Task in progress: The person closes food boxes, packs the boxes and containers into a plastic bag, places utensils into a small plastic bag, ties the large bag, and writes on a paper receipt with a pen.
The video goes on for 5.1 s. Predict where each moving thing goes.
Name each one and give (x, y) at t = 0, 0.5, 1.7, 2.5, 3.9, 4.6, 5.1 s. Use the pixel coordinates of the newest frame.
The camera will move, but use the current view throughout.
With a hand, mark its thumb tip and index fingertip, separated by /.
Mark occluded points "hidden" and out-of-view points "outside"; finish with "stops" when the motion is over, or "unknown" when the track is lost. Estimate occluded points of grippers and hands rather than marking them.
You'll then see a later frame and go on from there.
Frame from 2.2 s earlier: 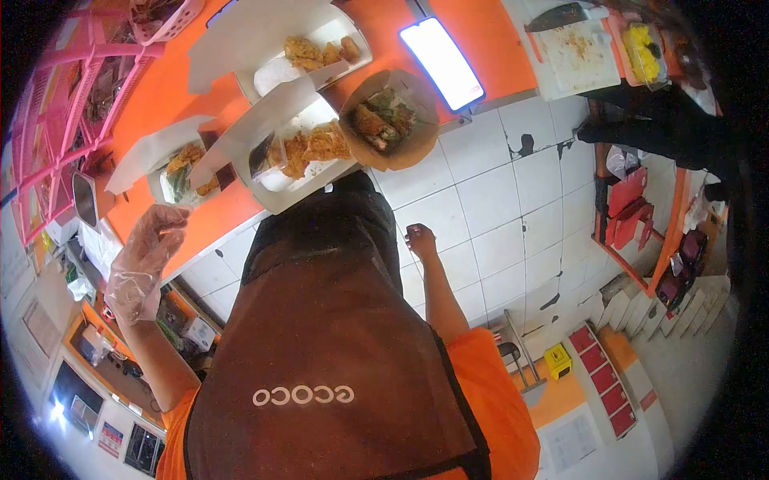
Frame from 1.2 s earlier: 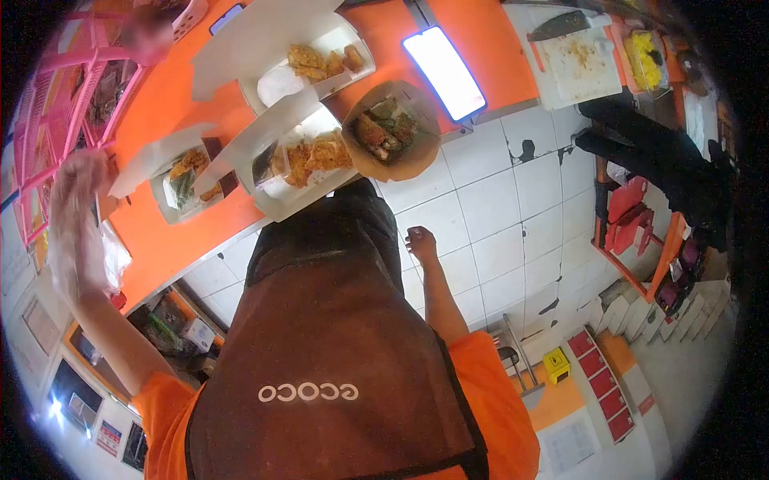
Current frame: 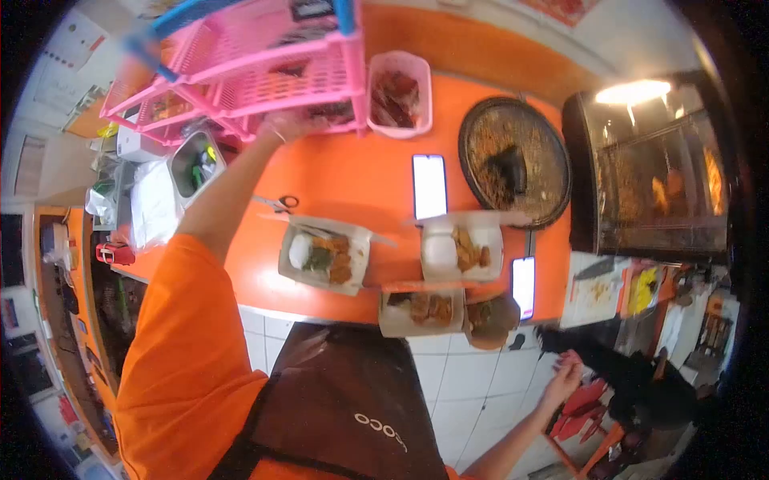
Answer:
brown paper food container: (490, 320) (490, 320) (490, 320) (490, 320) (244, 320) (229, 272) (231, 269)
small clear packet of dark sauce: (322, 115) (293, 139) (285, 242) hidden hidden hidden hidden
small clear packet of greens: hidden outside (444, 233) (448, 265) hidden hidden hidden
left hand: (329, 122)/(331, 98) (286, 133)/(284, 135) (270, 222)/(274, 222) (329, 256)/(334, 248) (203, 330)/(210, 314) (191, 271)/(195, 282) (199, 287)/(198, 254)
right hand: (570, 358)/(568, 353) outside (468, 236)/(469, 225) (505, 401)/(506, 391) (263, 334)/(268, 329) (236, 272)/(248, 284) (237, 278)/(251, 255)

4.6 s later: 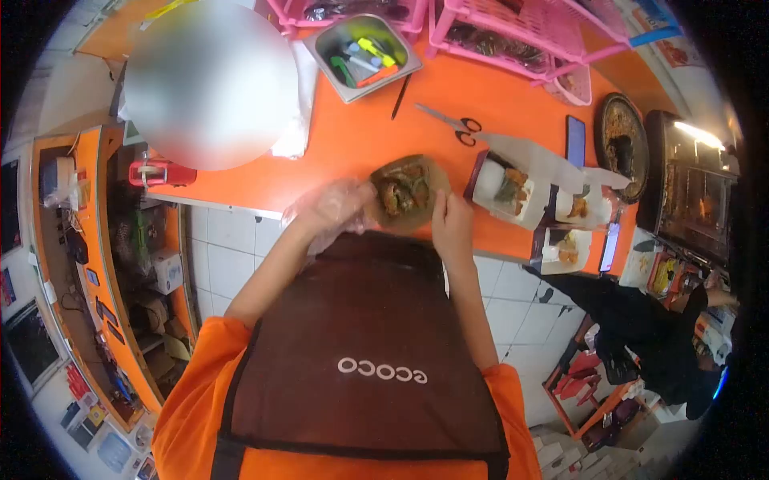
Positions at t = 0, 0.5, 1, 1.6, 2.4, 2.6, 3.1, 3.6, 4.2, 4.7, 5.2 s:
left hand: (376, 186)/(372, 203) (376, 210)/(392, 164) (395, 196)/(393, 182) (395, 207)/(403, 178) (392, 206)/(395, 198) (392, 206)/(393, 201) (392, 208)/(391, 191) (396, 205)/(390, 199) (397, 202)/(390, 200) (392, 198)/(387, 194) (395, 199)/(390, 193)
right hand: (436, 194)/(437, 209) (426, 200)/(451, 175) (411, 210)/(411, 180) (412, 227)/(425, 213) (406, 205)/(421, 208) (404, 205)/(418, 208) (413, 202)/(423, 196) (419, 201)/(407, 196) (415, 200)/(406, 193) (423, 198)/(414, 193) (416, 202)/(407, 193)

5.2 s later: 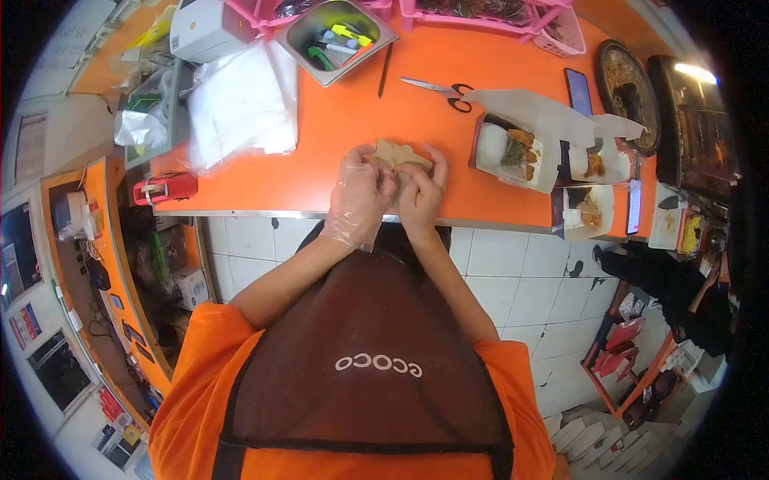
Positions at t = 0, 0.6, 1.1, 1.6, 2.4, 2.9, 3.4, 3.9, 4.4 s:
brown paper food container: (399, 162) (415, 153) (413, 91) stops
orange Mang Katsu food box: (515, 152) (515, 152) (519, 152) (532, 147) (512, 159) (482, 179) (475, 185) (443, 195) (438, 190)
left hand: (389, 176)/(383, 170) (397, 183)/(413, 151) (502, 132)/(509, 90) (531, 104)/(537, 92) (506, 127)/(509, 123) (456, 158)/(469, 149) (444, 217)/(454, 198) (402, 185)/(404, 177) (396, 174)/(400, 157)
right hand: (414, 176)/(402, 168) (447, 161)/(442, 155) (517, 193)/(522, 185) (539, 163)/(540, 165) (474, 201)/(478, 197) (455, 189)/(462, 161) (519, 186)/(528, 177) (477, 194)/(483, 187) (486, 192)/(486, 175)

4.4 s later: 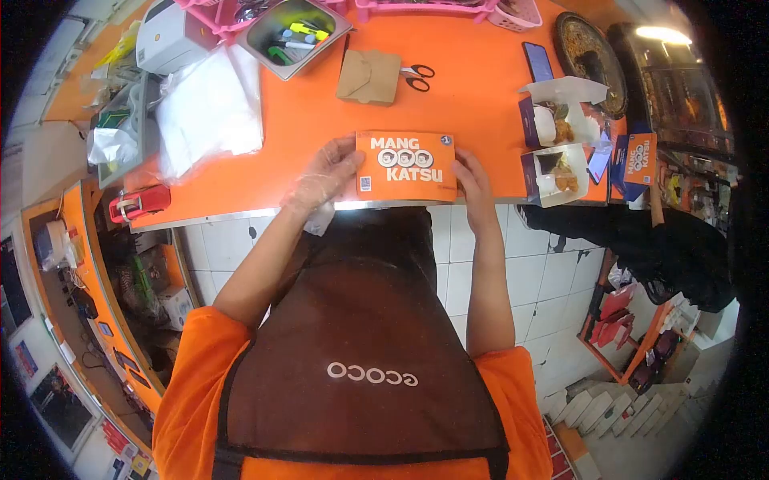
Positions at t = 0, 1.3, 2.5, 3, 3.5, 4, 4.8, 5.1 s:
orange Mang Katsu food box: (405, 166) (389, 155) stops
left hand: (362, 156)/(365, 141) (339, 137)/(336, 131) (294, 117)/(297, 103) (284, 32)/(305, 20) (529, 109)/(525, 66) (599, 121)/(565, 73) (337, 345)/(331, 326) (355, 302)/(341, 272)
right hand: (454, 164)/(453, 149) (450, 160)/(444, 137) (473, 172)/(480, 149) (310, 242)/(324, 168) (506, 181)/(505, 141) (604, 172)/(557, 118) (622, 197)/(583, 154) (601, 203)/(552, 168)

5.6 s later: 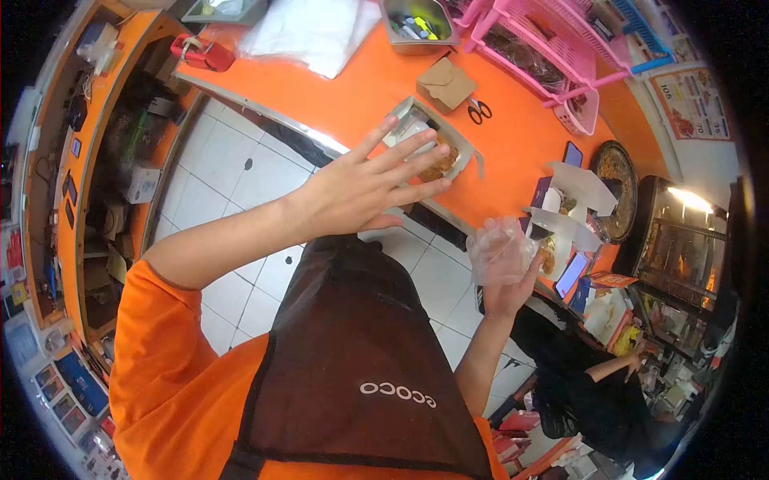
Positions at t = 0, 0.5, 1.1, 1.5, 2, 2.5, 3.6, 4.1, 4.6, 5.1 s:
left hand: (399, 228)/(449, 185) (355, 115)/(358, 80) (445, 172)/(443, 173) (412, 202)/(411, 198) (377, 293)/(367, 287) (365, 297)/(410, 254) (364, 176)/(356, 179) (400, 113)/(398, 98) (405, 100)/(403, 107) (407, 99)/(405, 99)
right hand: (542, 251)/(510, 221) (542, 225)/(519, 202) (494, 241)/(482, 227) (506, 305)/(510, 301) (467, 288)/(474, 286) (373, 260)/(371, 258) (485, 133)/(488, 135) (451, 161)/(460, 164) (467, 157)/(470, 152) (471, 159)/(480, 154)

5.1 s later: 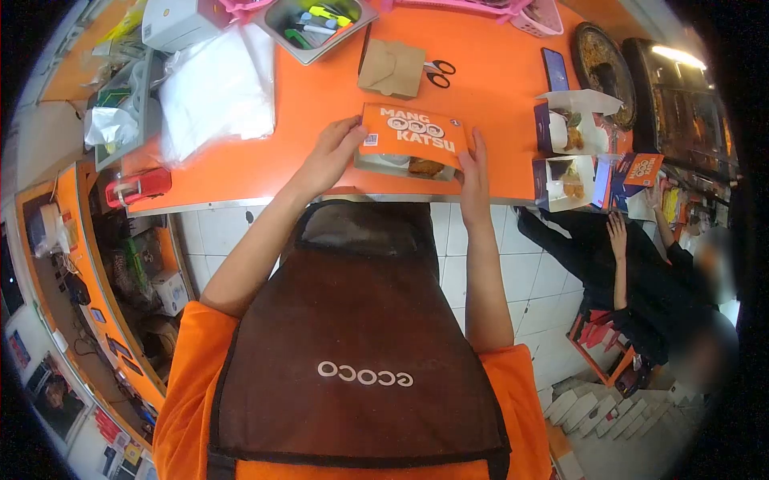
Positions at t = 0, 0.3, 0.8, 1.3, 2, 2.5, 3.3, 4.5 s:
orange Mang Katsu food box: (411, 140) (409, 145) (402, 148) (401, 142) (432, 110) (433, 103) stops
orange Mang Katsu food box: (566, 182) (566, 182) (566, 182) (566, 182) (557, 179) (497, 175) (396, 166) (385, 157)
left hand: (363, 128)/(359, 118) (361, 149)/(355, 116) (383, 172)/(404, 135) (375, 173)/(405, 144) (418, 148)/(439, 118) (451, 197)/(465, 183) (356, 176)/(345, 159) (337, 157)/(337, 142)
right hand: (465, 151)/(469, 131) (449, 168)/(456, 137) (428, 183)/(428, 143) (428, 179)/(422, 150) (527, 204)/(530, 204) (525, 219)/(536, 212) (431, 175)/(437, 168) (441, 165)/(446, 140)

